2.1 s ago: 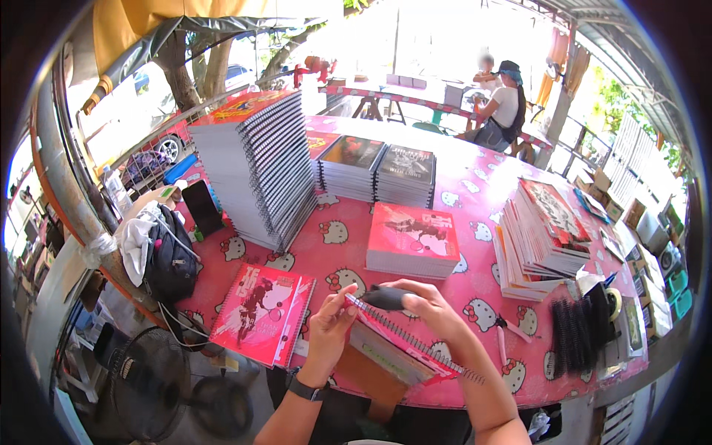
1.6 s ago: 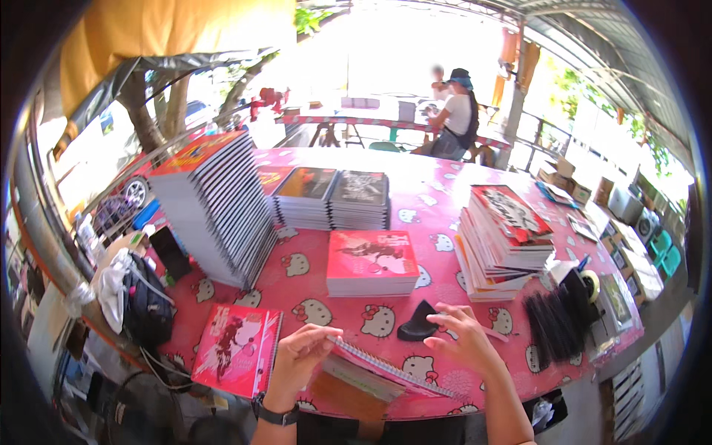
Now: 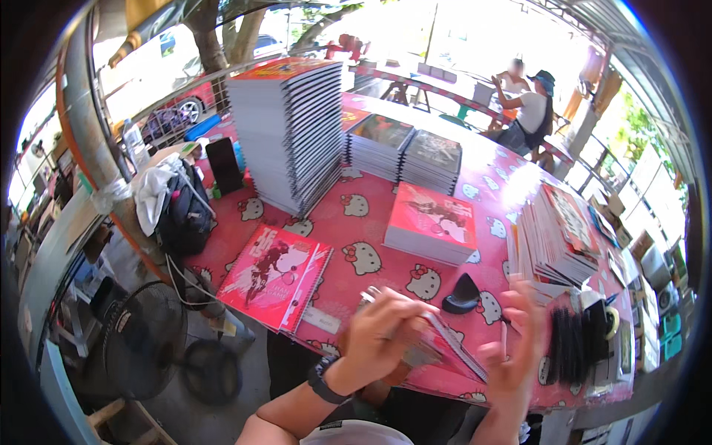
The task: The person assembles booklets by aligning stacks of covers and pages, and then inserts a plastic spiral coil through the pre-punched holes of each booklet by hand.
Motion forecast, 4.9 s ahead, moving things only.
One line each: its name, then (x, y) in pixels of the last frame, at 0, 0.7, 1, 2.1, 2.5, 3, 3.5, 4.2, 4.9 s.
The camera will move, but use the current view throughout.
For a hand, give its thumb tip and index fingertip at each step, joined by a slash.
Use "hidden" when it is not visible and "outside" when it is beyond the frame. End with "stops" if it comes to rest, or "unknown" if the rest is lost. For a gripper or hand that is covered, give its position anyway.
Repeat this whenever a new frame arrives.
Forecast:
pink-covered booklet: (442, 344) (271, 281) (274, 273) stops
pink-covered booklet: (434, 215) (434, 215) (434, 215) (416, 323) (377, 325) (393, 330) (391, 322) (396, 316) (394, 314)
black plastic spiral coil: (451, 337) (309, 289) (316, 286) stops
black plastic spiral coil: hidden hidden hidden hidden hidden hidden (555, 329) (472, 361) (449, 353)
left hand: (422, 322)/(423, 307) (321, 240)/(316, 239) (339, 230)/(335, 229) (349, 295)/(345, 263) (329, 291)/(328, 272) (345, 275)/(351, 264) (451, 367)/(452, 327) (443, 352)/(448, 330) (431, 354)/(438, 348)
right hand: (483, 340)/(516, 291) (486, 316)/(492, 302) (484, 317)/(493, 307) (443, 363)/(448, 352) (515, 334)/(517, 328) (553, 332)/(557, 333) (560, 320)/(564, 321) (463, 361)/(461, 344) (461, 360)/(450, 344)

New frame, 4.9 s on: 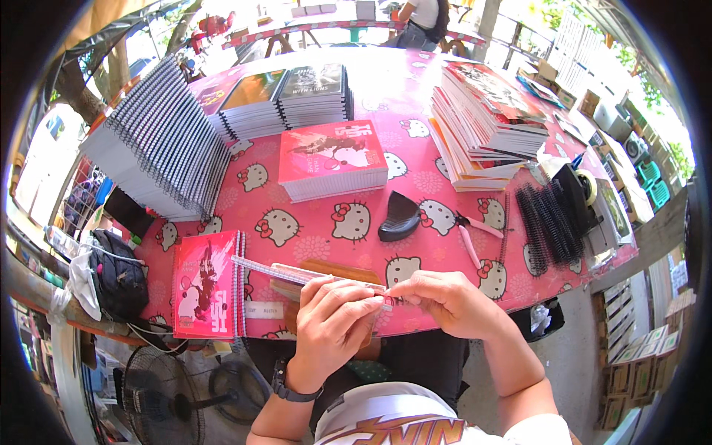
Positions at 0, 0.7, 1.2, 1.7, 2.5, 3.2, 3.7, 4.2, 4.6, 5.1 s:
black wedge-shaped coil tool: (399, 218) (399, 218) (405, 258) (409, 266) (384, 260) (357, 252) (345, 246) (344, 250) (324, 253) (310, 236)
black plastic spiral coil: (398, 298) (424, 313) (436, 323) (445, 317) (399, 300) (387, 296) (383, 294) (372, 291) (368, 293) (360, 277)
left hand: (377, 307)/(378, 301) (394, 312)/(395, 295) (393, 310)/(392, 297) (389, 309)/(383, 295) (347, 295)/(329, 255) (335, 292)/(304, 247) (274, 268)/(211, 241) (291, 269)/(244, 236) (284, 262)/(253, 233) (271, 256)/(254, 228)
right hand: (417, 299)/(392, 289) (396, 226)/(402, 190) (401, 287)/(399, 240) (450, 275)/(393, 260) (382, 274)/(379, 251) (352, 267)/(356, 242) (342, 259)/(337, 232) (345, 259)/(343, 240) (328, 274)/(327, 245) (307, 246)/(314, 228)

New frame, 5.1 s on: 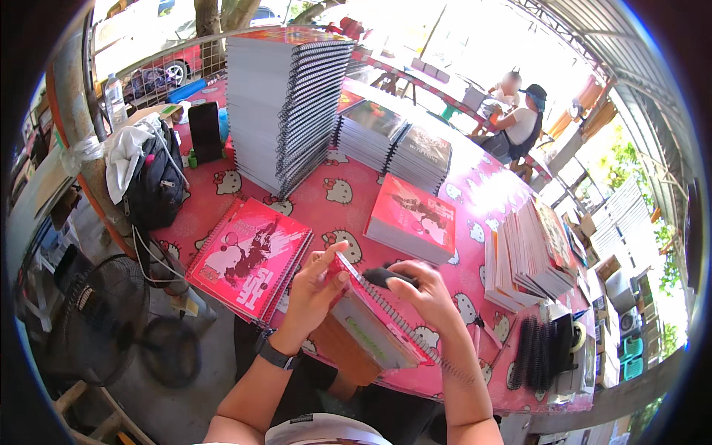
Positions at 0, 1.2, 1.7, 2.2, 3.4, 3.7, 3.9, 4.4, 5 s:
pink-covered booklet: (378, 315) (373, 326) (421, 356) (441, 369) (259, 256) stops
pink-covered booklet: (415, 212) (415, 212) (415, 212) (415, 212) (446, 219) (406, 303) (407, 327) (353, 317) (379, 310)
black wedge-shaped coil tool: (387, 277) (434, 306) (445, 306) stops
black plastic spiral coil: (409, 329) (384, 320) (442, 354) (453, 347) (326, 271) stops
left hand: (348, 274)/(346, 242) (332, 273)/(338, 258) (434, 353)/(437, 342) (445, 347)/(450, 340) (235, 265)/(211, 236) (349, 264)/(350, 252) (365, 285)/(371, 268) (321, 285)/(320, 258) (439, 354)/(442, 320)
right hand: (386, 284)/(388, 272) (426, 313)/(448, 302) (436, 366)/(459, 346) (446, 363)/(466, 337) (474, 249)/(478, 253) (444, 353)/(461, 354) (417, 371)/(428, 368) (379, 360)/(394, 339) (490, 332)/(498, 320)

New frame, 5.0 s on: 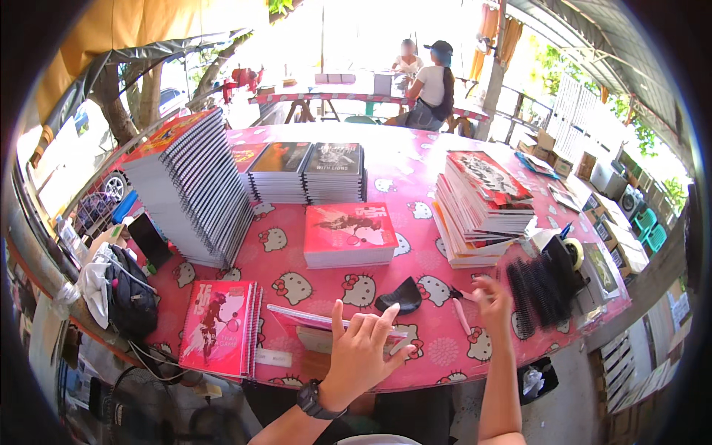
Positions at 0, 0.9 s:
black plastic spiral coil: (496, 284) (438, 328)
right hand: (471, 297)/(475, 280) (438, 327)/(430, 300)

